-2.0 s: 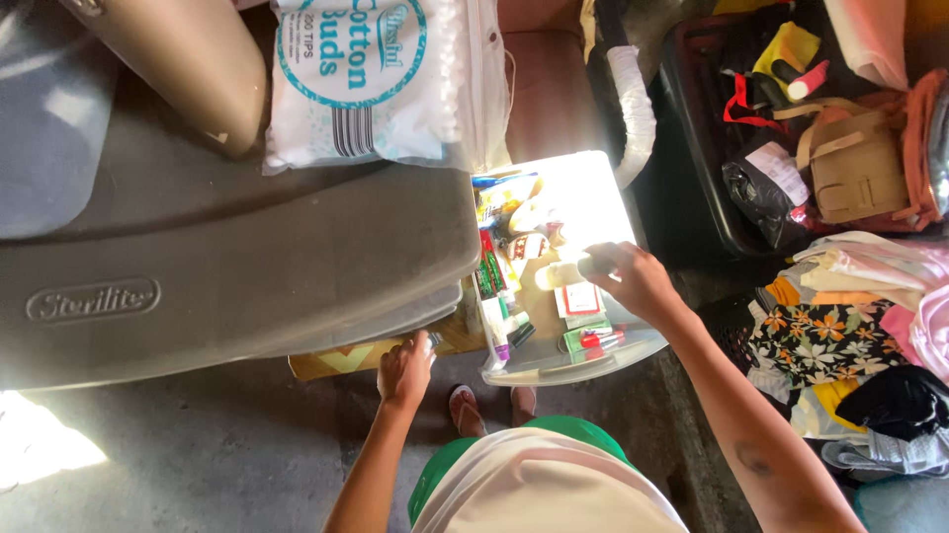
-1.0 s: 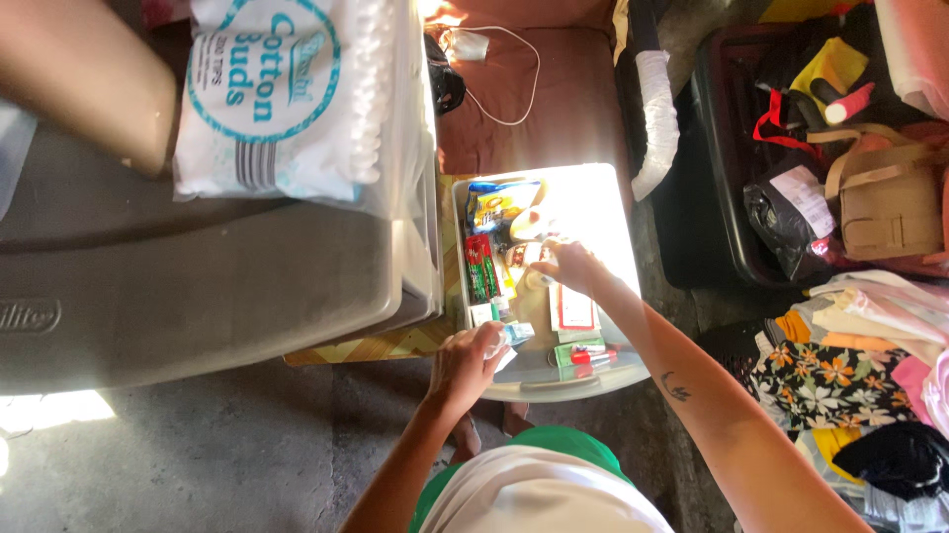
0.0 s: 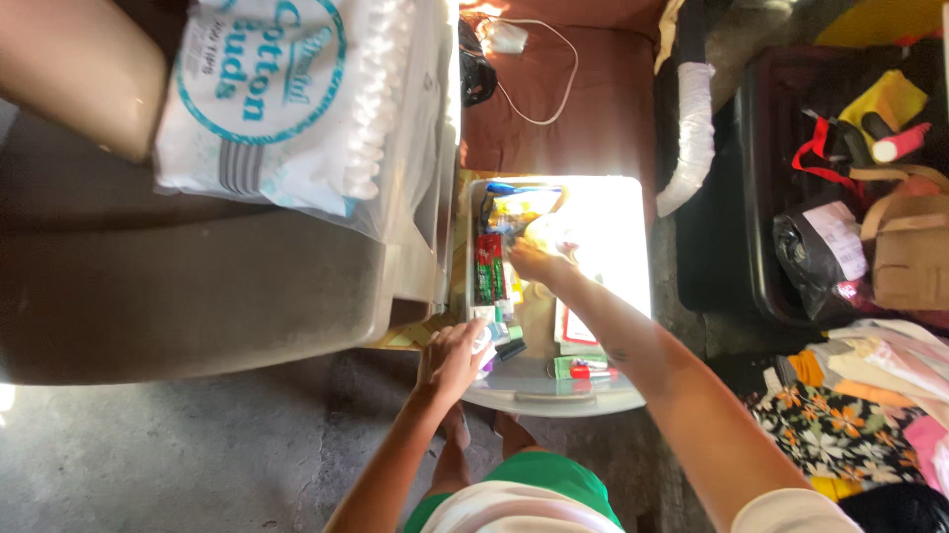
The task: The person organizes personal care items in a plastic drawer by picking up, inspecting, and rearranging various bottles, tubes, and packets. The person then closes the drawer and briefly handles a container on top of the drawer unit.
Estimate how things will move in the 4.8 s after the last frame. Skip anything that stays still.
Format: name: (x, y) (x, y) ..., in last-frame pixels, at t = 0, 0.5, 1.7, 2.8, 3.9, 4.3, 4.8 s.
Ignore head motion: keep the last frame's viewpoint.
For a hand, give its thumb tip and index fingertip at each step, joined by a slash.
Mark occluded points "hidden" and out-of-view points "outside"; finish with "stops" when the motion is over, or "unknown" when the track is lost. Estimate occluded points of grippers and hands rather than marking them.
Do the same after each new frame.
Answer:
white and blue wipes packet: (480, 341) (482, 350) (482, 343) (516, 335) (512, 309) (506, 314) (503, 314)
round floral coin purse: (522, 249) (539, 358) (525, 369) stops
small clear bottle with blue label: (500, 339) (492, 336) hidden (530, 337) hidden hidden hidden
left hand: (486, 345)/(482, 322) (489, 347)/(482, 328) (490, 347)/(484, 323) (526, 344)/(523, 324) (514, 318)/(510, 293) (509, 322)/(500, 300) (508, 323)/(498, 301)
right hand: (520, 269)/(521, 267) (537, 355)/(542, 355) (561, 277)/(554, 256) (516, 361)/(517, 324) (533, 301)/(525, 284) (546, 301)/(543, 294) (553, 324)/(531, 303)

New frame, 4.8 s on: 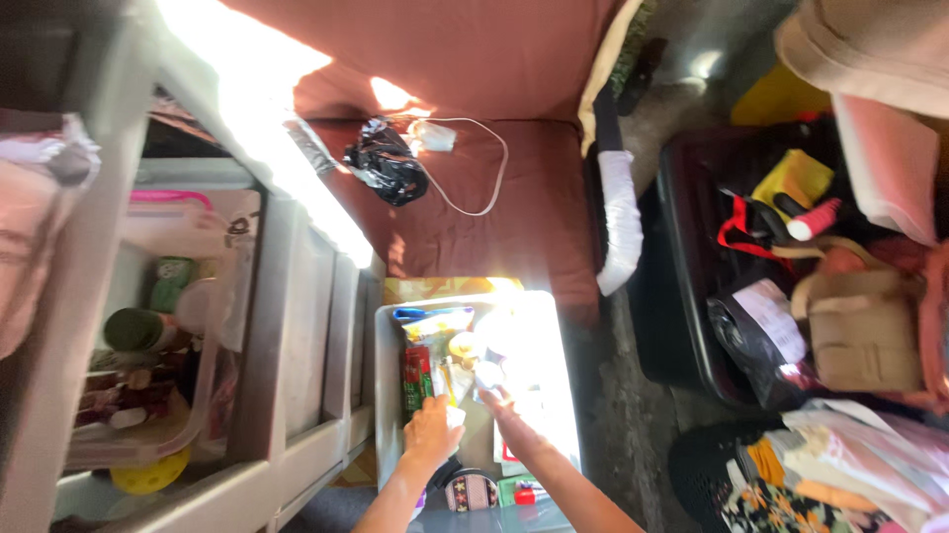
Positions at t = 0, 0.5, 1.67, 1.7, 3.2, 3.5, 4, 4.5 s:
small clear bottle with blue label: hidden hidden (485, 382) (485, 382) (513, 359) (512, 357) (502, 358) (523, 438)
left hand: (459, 428)/(446, 403) (459, 431)/(450, 406) (432, 493)/(431, 456) (432, 494)/(431, 457) (435, 486)/(431, 453) stops
right hand: (513, 416)/(488, 395) (497, 406)/(478, 382) (523, 433)/(521, 400) (524, 434)/(522, 402) (501, 369)/(518, 386) (501, 368)/(523, 381) (492, 371)/(510, 363) (500, 423)/(515, 415)

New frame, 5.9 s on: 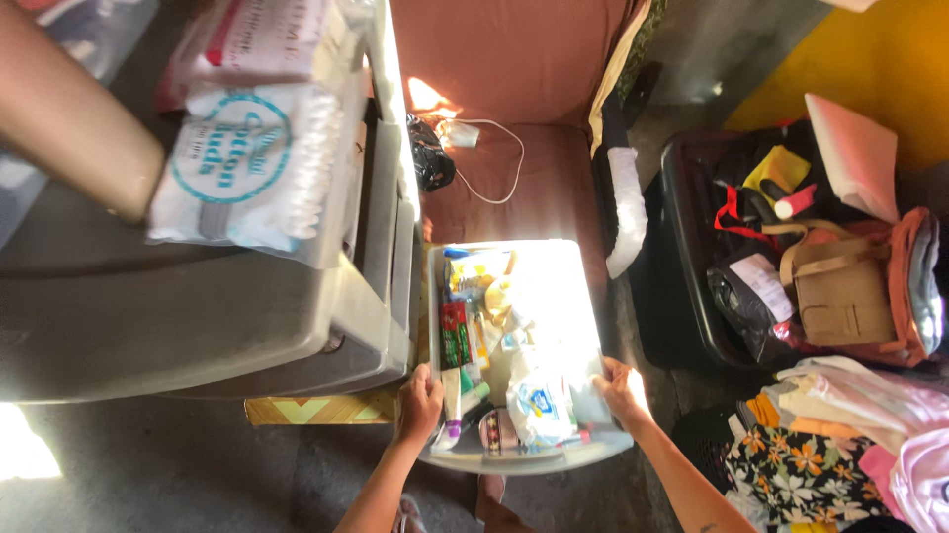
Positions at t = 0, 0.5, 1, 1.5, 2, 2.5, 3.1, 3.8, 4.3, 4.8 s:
clear plastic drawer: (516, 352) (542, 414) (531, 478) (520, 458) (523, 385) (518, 345) (535, 344) (509, 328) stops
cotton buds bag: (252, 163) (252, 163) (252, 163) (252, 163) (252, 163) (252, 163) (252, 163) (364, 206) (568, 383) (550, 370)
left hand: (436, 379)/(433, 375) (444, 427)/(434, 430) (415, 479)/(402, 484) (408, 473)/(396, 477) (432, 411)/(430, 391) (434, 378)/(428, 367) (449, 411)/(465, 375) (441, 422)/(441, 426) (425, 430)/(436, 421) (426, 420)/(438, 412)
right hand: (595, 379)/(590, 370) (618, 458)/(617, 446) outside (589, 524)/(596, 517) (597, 413)/(601, 415) (593, 373)/(586, 368) (595, 359)/(618, 341) (460, 230)/(452, 222) (611, 386)/(599, 377) (566, 361)/(571, 360)

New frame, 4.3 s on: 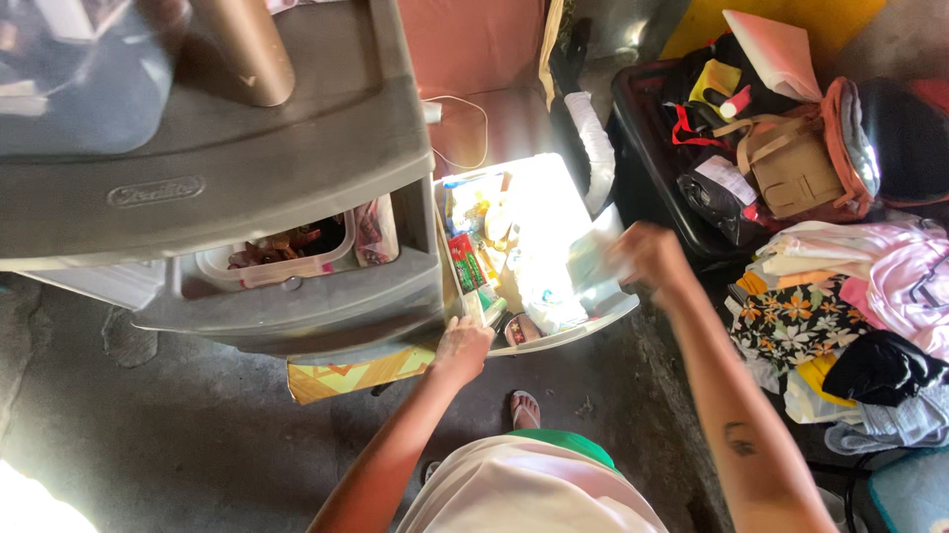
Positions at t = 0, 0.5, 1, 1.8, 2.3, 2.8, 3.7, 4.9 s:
cotton buds bag: (593, 255) (567, 280) (550, 282) (574, 266) (553, 253) (520, 282) stops
white and blue wipes packet: (549, 296) (549, 296) (549, 296) (532, 274) (546, 293) (519, 281) (532, 293) (493, 316)
left hand: (475, 351)/(482, 342) (473, 346)/(480, 337) (478, 344)/(484, 337) (503, 288)/(494, 260) (519, 303)/(520, 307) (494, 306)/(494, 303) (504, 282)/(501, 282) (487, 321)/(484, 306)
right hand: (628, 250)/(616, 248) (578, 270)/(583, 270) (562, 269)/(568, 272) (589, 259)/(596, 257) (574, 254)/(577, 259) (527, 271)/(526, 263) (541, 297)/(539, 292) (331, 26)/outside

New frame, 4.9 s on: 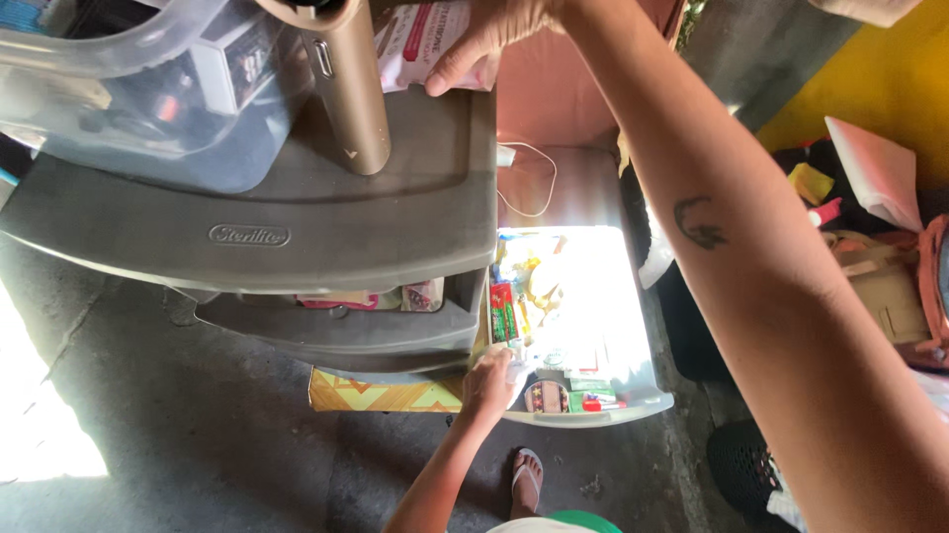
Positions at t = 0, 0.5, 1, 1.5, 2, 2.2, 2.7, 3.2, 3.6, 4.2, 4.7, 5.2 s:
clear plastic drawer: (571, 326) (571, 326) (571, 326) (571, 326) (571, 326) (571, 326) (571, 326) (571, 326) (571, 326) (546, 325) (549, 323) (579, 376)
pink and white soap pouch: (433, 47) (531, 90) (600, 120) (608, 331) (591, 361) (589, 368) (573, 375) (567, 372) (600, 455) stops
white and blue wipes packet: (515, 370) (503, 365) (489, 355) (470, 388) (487, 404) (493, 401) (488, 406) (499, 368) (501, 331) (520, 355) stops
left hand: (507, 371)/(508, 355) (499, 372)/(492, 354) (489, 368)/(477, 342) (478, 389)/(461, 360) (493, 393)/(482, 361) (498, 387)/(491, 356) (498, 382)/(489, 357) (515, 343)/(499, 323) (509, 309)/(495, 299) (528, 321)/(511, 292) (481, 333)/(476, 333) (494, 375)/(485, 378)

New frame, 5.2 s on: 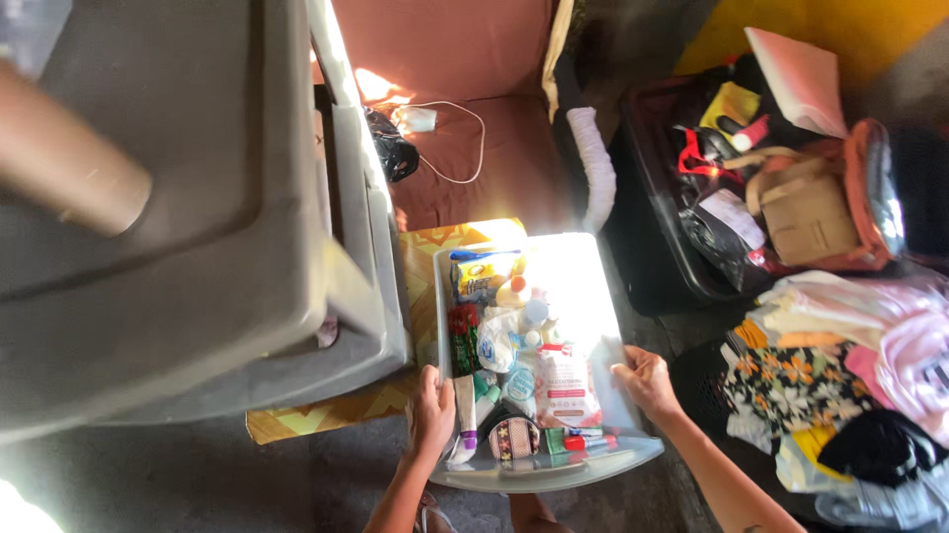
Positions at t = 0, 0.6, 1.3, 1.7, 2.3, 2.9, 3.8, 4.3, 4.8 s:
clear plastic drawer: (537, 363) (561, 462) outside outside outside outside outside outside outside
left hand: (448, 379)/(440, 383) (424, 471)/(410, 473) outside outside outside outside outside outside outside
right hand: (616, 368)/(609, 360) (667, 461)/(659, 438) outside outside outside outside outside outside outside

